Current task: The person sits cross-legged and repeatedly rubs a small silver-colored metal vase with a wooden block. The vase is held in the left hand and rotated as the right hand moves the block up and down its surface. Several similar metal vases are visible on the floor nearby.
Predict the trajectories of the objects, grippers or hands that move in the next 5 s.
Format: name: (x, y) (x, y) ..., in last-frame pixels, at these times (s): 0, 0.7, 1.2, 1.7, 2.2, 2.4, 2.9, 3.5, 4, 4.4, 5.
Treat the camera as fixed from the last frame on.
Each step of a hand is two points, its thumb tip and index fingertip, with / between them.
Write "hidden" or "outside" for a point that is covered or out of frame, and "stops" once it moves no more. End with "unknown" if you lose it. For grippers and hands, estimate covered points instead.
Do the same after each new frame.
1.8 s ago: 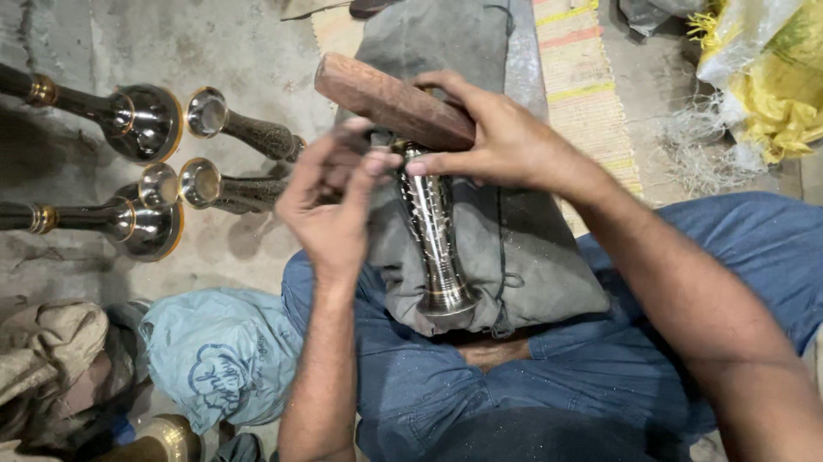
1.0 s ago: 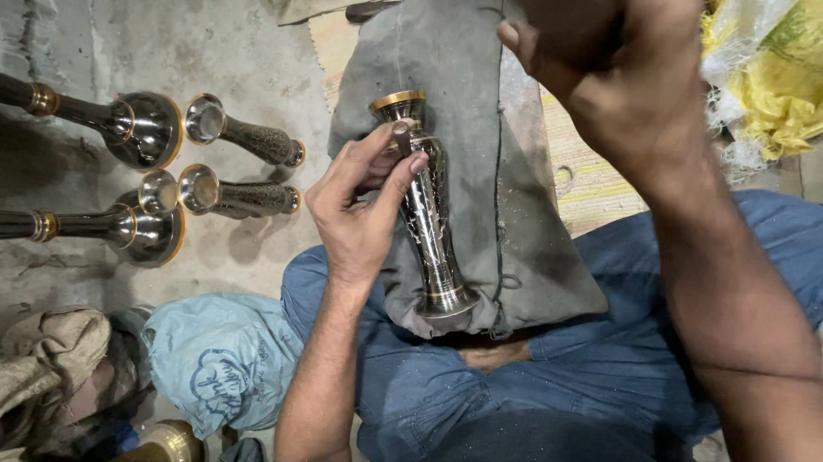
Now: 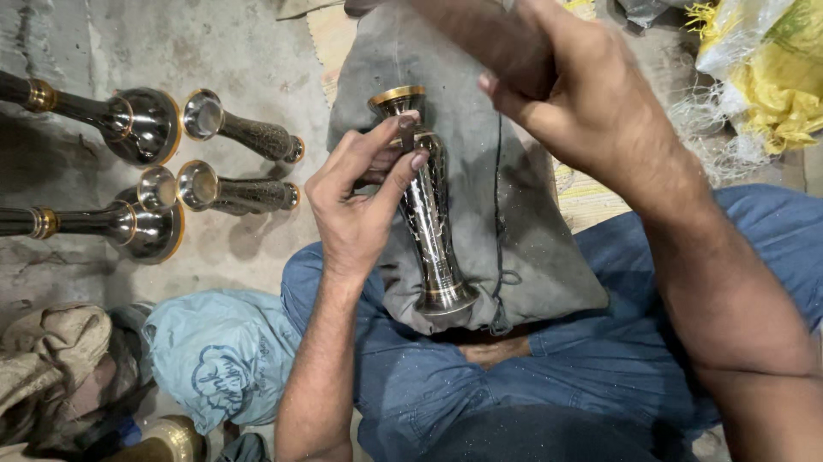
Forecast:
wooden block mallet: (489, 36) (471, 38) (465, 70) (572, 22) (461, 61) (456, 84) (457, 82) (463, 97) (468, 96) (512, 41) (449, 81)
small metal chisel: (408, 135) (405, 138) (403, 139) (401, 140) (399, 139) (398, 141) hidden hidden hidden (388, 133) (384, 141)
left hand: (419, 162)/(399, 119) (415, 168)/(400, 126) (399, 152)/(389, 117) (409, 164)/(402, 122) (409, 163)/(401, 121) (407, 161)/(400, 124) (395, 148)/(389, 123) (405, 159)/(397, 133) (402, 157)/(396, 129) (397, 154)/(393, 115) (391, 161)/(383, 127)
right hand: (500, 93)/(509, 57) (507, 101)/(516, 68) (527, 70)/(523, 42) (501, 55)/(527, 34) (501, 93)/(520, 49) (508, 97)/(513, 53) (523, 74)/(532, 52) (518, 83)/(518, 61) (519, 73)/(533, 56) (499, 89)/(513, 70) (502, 95)/(508, 52)

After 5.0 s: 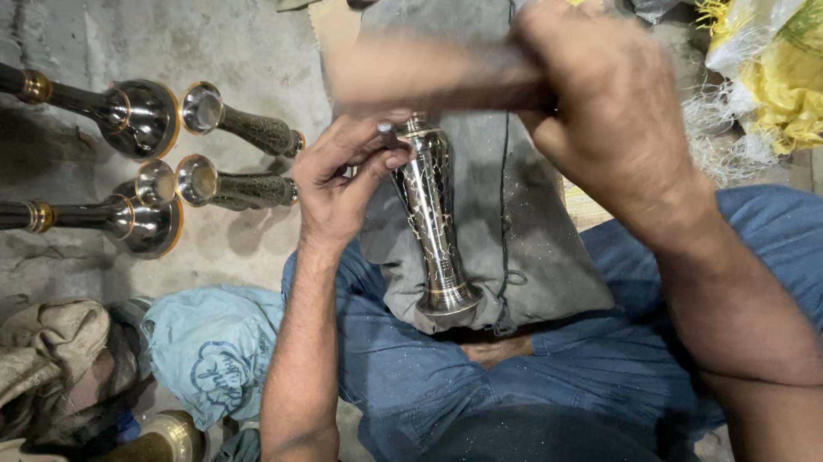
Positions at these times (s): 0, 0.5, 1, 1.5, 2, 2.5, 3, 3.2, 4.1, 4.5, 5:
wooden block mallet: (457, 76) (410, 95) (421, 74) (472, 45) (567, 1) (502, 13) (459, 52) (460, 44) (530, 16) (464, 39) (470, 27)
small metal chisel: (388, 136) (379, 135) (402, 127) (395, 117) stops
left hand: (395, 157)/(388, 122) (377, 152)/(359, 123) (413, 150)/(393, 109) (406, 142)/(392, 102) (402, 143)/(380, 104) (404, 144)/(381, 105) (405, 148)/(384, 109) (402, 149)/(381, 110) (407, 141)/(393, 98) (411, 144)/(394, 100) (411, 146)/(397, 103)
right hand: (510, 90)/(518, 47) (428, 155)/(445, 55) (441, 142)/(440, 70) (529, 52)/(528, 2) (498, 34)/(532, 19) (488, 62)/outside (520, 66)/(536, 38) (520, 64)/(535, 28) (516, 58)/(538, 28) (517, 67)/(530, 29) (516, 69)/(520, 12)

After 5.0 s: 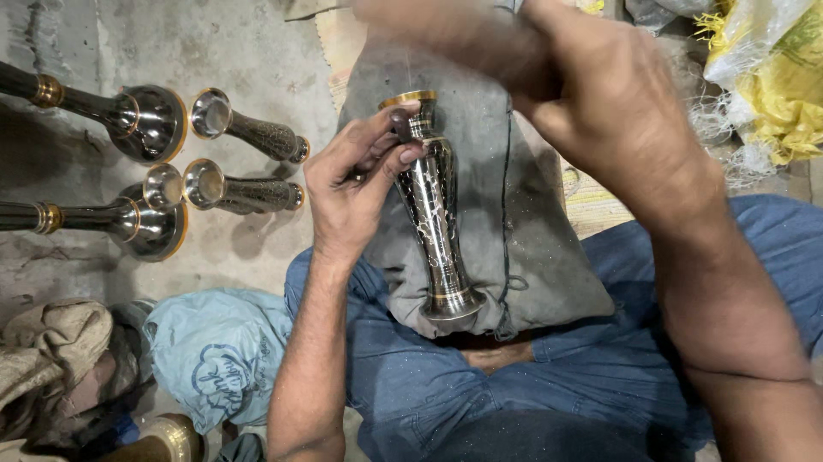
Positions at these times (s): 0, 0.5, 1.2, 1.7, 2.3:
wooden block mallet: (473, 38) (453, 100) (437, 55) (568, 23) (467, 64)
left hand: (414, 153)/(401, 111) (405, 157)/(403, 130) (419, 149)/(398, 109) (421, 147)/(400, 105) (422, 148)/(408, 108)
right hand: (518, 79)/(522, 25) (505, 98)/(515, 61) (466, 131)/(485, 75) (521, 51)/(542, 26) (533, 68)/(540, 40)

